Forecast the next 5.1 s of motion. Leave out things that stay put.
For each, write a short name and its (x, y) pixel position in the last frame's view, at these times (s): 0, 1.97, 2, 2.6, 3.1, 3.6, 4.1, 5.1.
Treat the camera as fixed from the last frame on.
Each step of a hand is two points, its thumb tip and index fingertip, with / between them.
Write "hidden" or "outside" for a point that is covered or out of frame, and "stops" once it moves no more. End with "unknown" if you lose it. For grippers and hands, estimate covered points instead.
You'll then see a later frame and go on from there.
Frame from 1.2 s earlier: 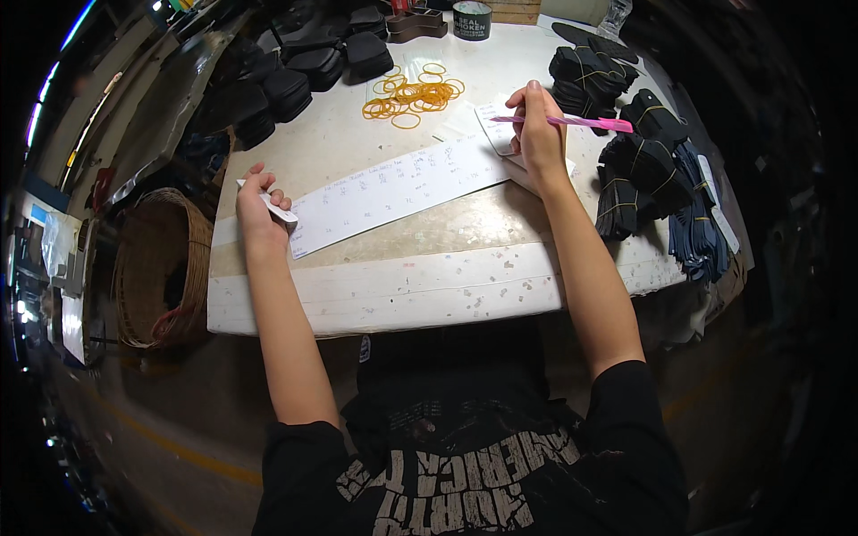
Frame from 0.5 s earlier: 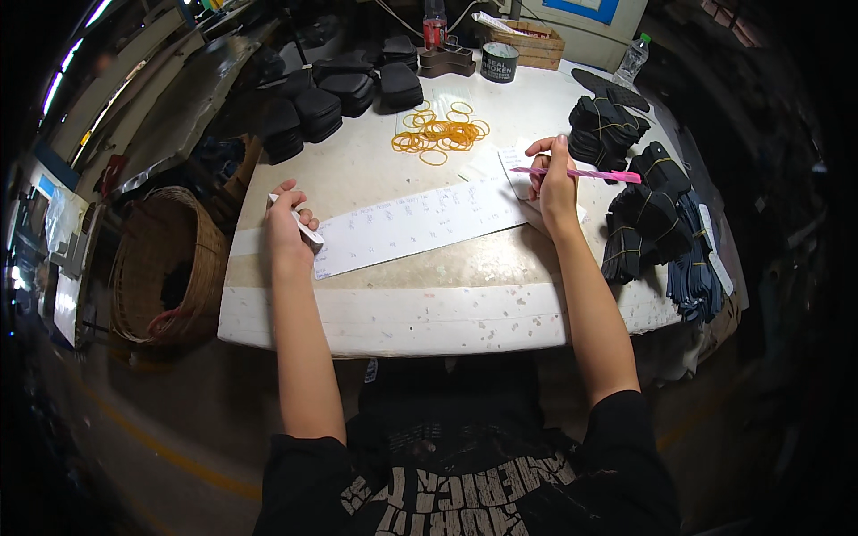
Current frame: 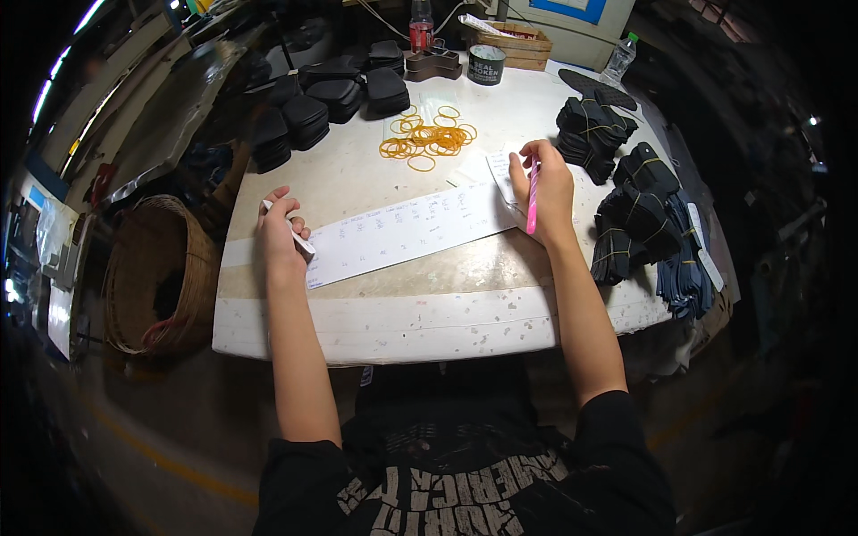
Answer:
pink pen: (534, 196) (477, 275) (476, 268) (397, 275) (338, 279) (311, 275) (257, 292) (252, 295)
long paper strip with handwritten numbers: (409, 229) (425, 267) (427, 267) (371, 307) (328, 338) (287, 401) (313, 375) (209, 296)
small white handwritten label card: (504, 176) (504, 176) (504, 176) hidden hidden (281, 243) (229, 263) (234, 247)
left hand: (291, 202)/(285, 189) (399, 231)/(375, 192) (403, 231)/(377, 192) (420, 251)/(403, 203) (346, 369)/(325, 302) (267, 444)/(244, 404) (287, 415)/(269, 383) (172, 313)/(175, 303)
right hand: (509, 157)/(527, 155) (450, 246)/(448, 212) (451, 245)/(450, 211) (409, 231)/(406, 195) (308, 257)/(298, 229) (293, 264)/(285, 234) (245, 285)/(247, 255) (251, 278)/(260, 249)

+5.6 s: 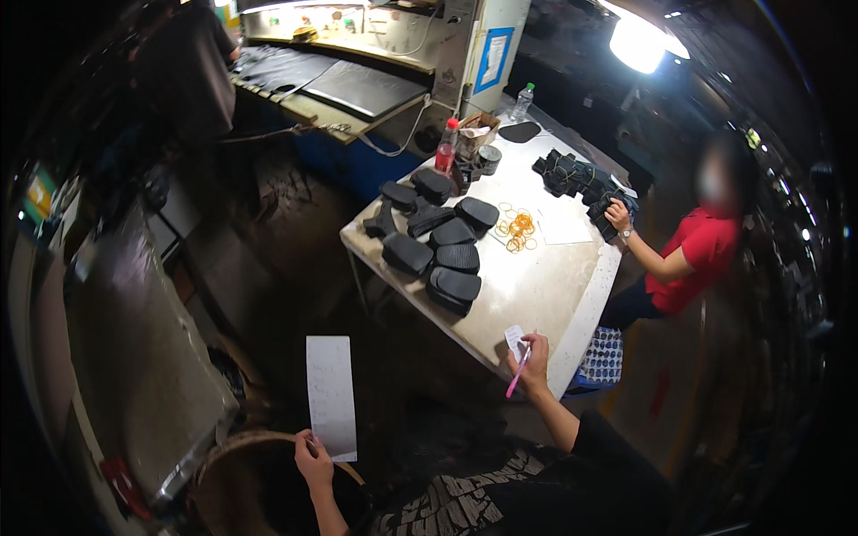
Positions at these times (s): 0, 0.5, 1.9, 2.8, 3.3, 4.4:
pink pen: (520, 367) (542, 279) (499, 15) (488, 397) outside outside
long paper strip with handwritten numbers: (331, 398) (339, 189) (502, 8) hidden hidden hidden
small white handwritten label card: (516, 342) (517, 338) (517, 338) (517, 338) (518, 336) outside
blank white cards with grey backs: (311, 446) (281, 234) (467, 3) (513, 295) hidden outside
left hand: (315, 438)/(314, 436) (291, 223)/(290, 221) (460, 4)/outside (508, 298)/(534, 297) (506, 336)/(520, 326) outside
right hand: (509, 352)/(524, 338) (538, 260)/(535, 249) (483, 23)/(479, 25) (481, 388)/(476, 378) (446, 532)/(447, 522) outside

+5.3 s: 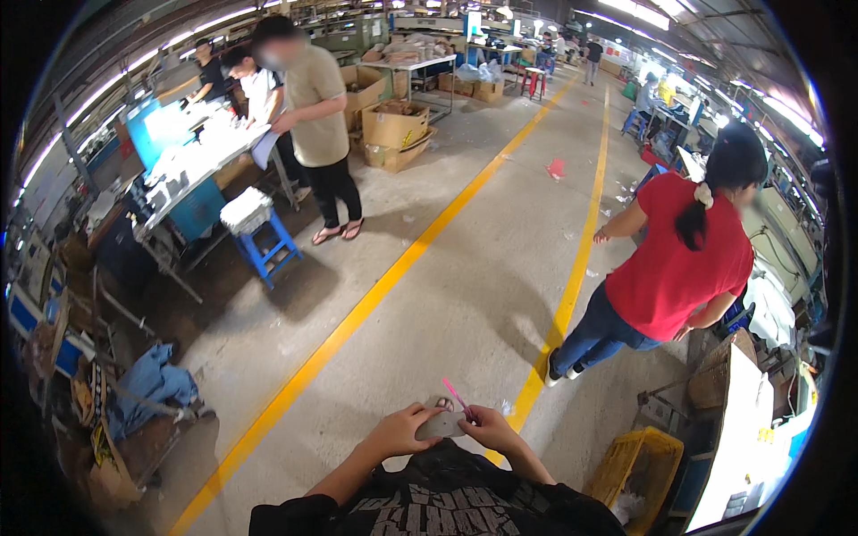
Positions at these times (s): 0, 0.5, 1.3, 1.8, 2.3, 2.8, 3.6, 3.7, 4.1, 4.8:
pink pen: (459, 398) (455, 240) (528, 225) (510, 151) (492, 123) (478, 103) (457, 102) (449, 103) (420, 111) (393, 122)
small white handwritten label card: (446, 423) (440, 259) (491, 179) (505, 157) (487, 129) (474, 110) (460, 108) (451, 108) (426, 117) (399, 127)
blank white cards with grey backs: (429, 422) (379, 268) (412, 179) (420, 166) (437, 121) (470, 139) (436, 120) (446, 126) (462, 139) (442, 151)
left hand: (437, 440)/(439, 411) (389, 272)/(376, 260) (419, 176)/(409, 182) (426, 163)/(425, 171) (441, 118)/(438, 126) (460, 137)/(467, 139) (435, 117)/(441, 123) (444, 124)/(452, 128) (459, 135)/(464, 142) (439, 149)/(444, 152)
right hand: (458, 422)/(459, 421) (456, 251)/(461, 256) (523, 229)/(525, 234) (508, 154)/(510, 156) (507, 132)/(508, 134) (479, 106)/(479, 108) (459, 103)/(460, 105) (451, 103)/(452, 105) (426, 111)/(426, 113) (398, 121)/(398, 123)

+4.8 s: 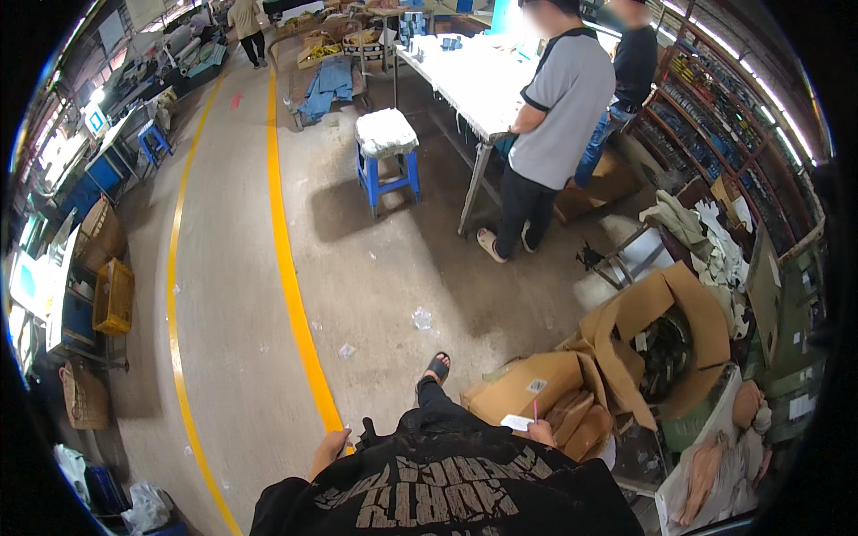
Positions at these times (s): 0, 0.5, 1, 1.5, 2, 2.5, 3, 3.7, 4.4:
pink pen: (535, 415) (514, 300) (502, 286) (499, 195) (502, 147) (504, 141) stops
small white handwritten label card: (517, 423) (498, 310) (486, 294) (486, 200) (489, 149) (495, 145) (493, 145) stops
blank white cards with grey backs: (346, 433) (344, 354) (348, 270) (356, 200) (380, 188) (393, 164) (403, 181) (403, 184) hidden
left hand: (349, 429)/(348, 438) (347, 333)/(348, 344) (336, 265)/(334, 273) (362, 188)/(359, 199) (388, 178)/(384, 189) (403, 159)/(401, 167) (408, 179)/(400, 187) stops
right hand: (527, 424)/(528, 425) (510, 311)/(511, 312) (497, 293)/(497, 296) (492, 203)/(496, 204) (495, 147)/(492, 152) (499, 145)/(498, 146) (497, 144)/(495, 145) (497, 143)/(494, 144) (493, 143)/(487, 145)

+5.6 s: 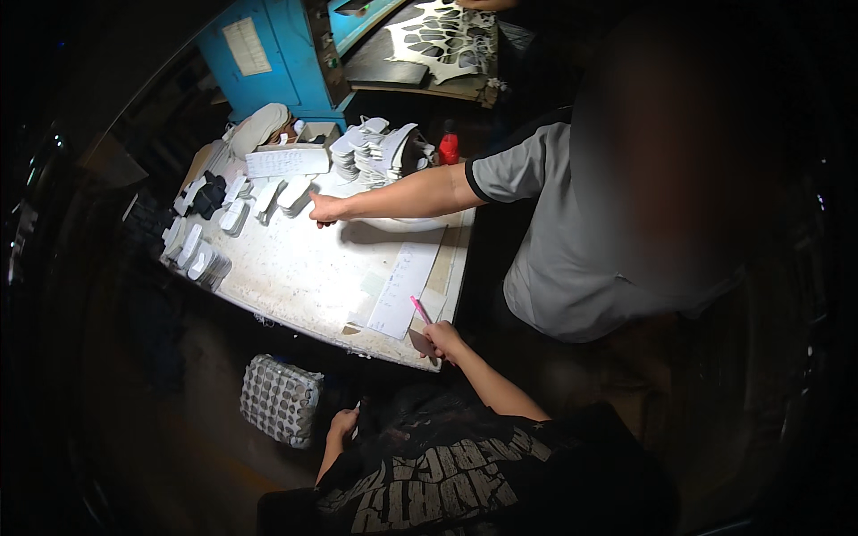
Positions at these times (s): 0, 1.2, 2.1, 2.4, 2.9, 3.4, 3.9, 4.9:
pink pen: (424, 314) (438, 316) (443, 321) (463, 322) (398, 296) (360, 327) (327, 288) (329, 231)
small white handwritten label card: (422, 343) (429, 348) (415, 337) (434, 342) (371, 291) (341, 289) stops
blank white cards with grey backs: (357, 415) (323, 307) (267, 291) (266, 300) (280, 301) (287, 305) (291, 228) (289, 245)
banded stack of rounded rectangular pieces: (296, 194) (296, 194) (296, 194) (296, 194) (296, 194) (296, 194) (296, 194) (292, 231)
left hand: (359, 410)/(356, 416) (334, 310)/(322, 282) (273, 292)/(272, 280) (273, 299)/(272, 291) (285, 299)/(282, 292) (290, 303)/(287, 294) (292, 222)/(289, 207) (298, 212)/(308, 207)
right hand: (425, 332)/(425, 341) (438, 334)/(437, 341) (432, 339)/(432, 344) (449, 339)/(444, 346) (384, 306)/(393, 304) (348, 314)/(343, 311) (325, 258)/(322, 261) (321, 197)/(320, 205)

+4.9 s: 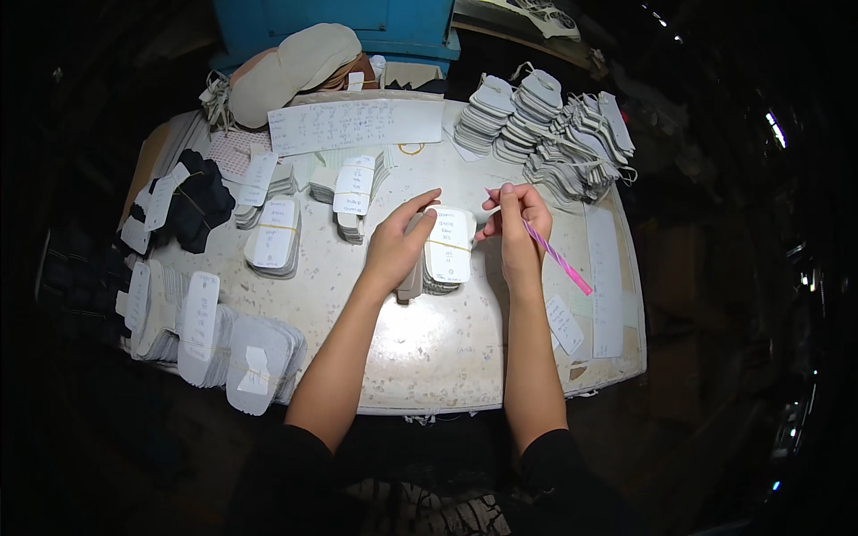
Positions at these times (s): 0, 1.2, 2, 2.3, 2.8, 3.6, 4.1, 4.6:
pink pen: (539, 240) (508, 244) (511, 242) (508, 244) (535, 239) (458, 265) (547, 259) (505, 269)
blank white cards with grey backs: (410, 272) (408, 267) (408, 267) (408, 266) (415, 263) (361, 246) (357, 276) (357, 289)
banded stack of rounded rectangular pieces: (446, 248) (439, 258) (439, 258) (439, 258) (439, 258) (450, 233) (500, 221) (500, 221)
banded stack of T-shaped pieces: (353, 192) (353, 192) (353, 192) (353, 192) (353, 192) (363, 183) (431, 242) (419, 291)
left hand: (430, 210)/(432, 199) (427, 215)/(427, 217) (428, 215)/(428, 216) (428, 216)/(428, 217) (425, 222)/(411, 208) (372, 205)/(341, 192) (405, 247)/(414, 206) (397, 244)/(420, 242)
right hand: (514, 182)/(495, 196) (462, 197)/(455, 230) (466, 197)/(457, 231) (465, 197)/(456, 231) (501, 193)/(474, 229) (450, 248)/(482, 209) (536, 189)/(543, 185) (452, 210)/(438, 247)

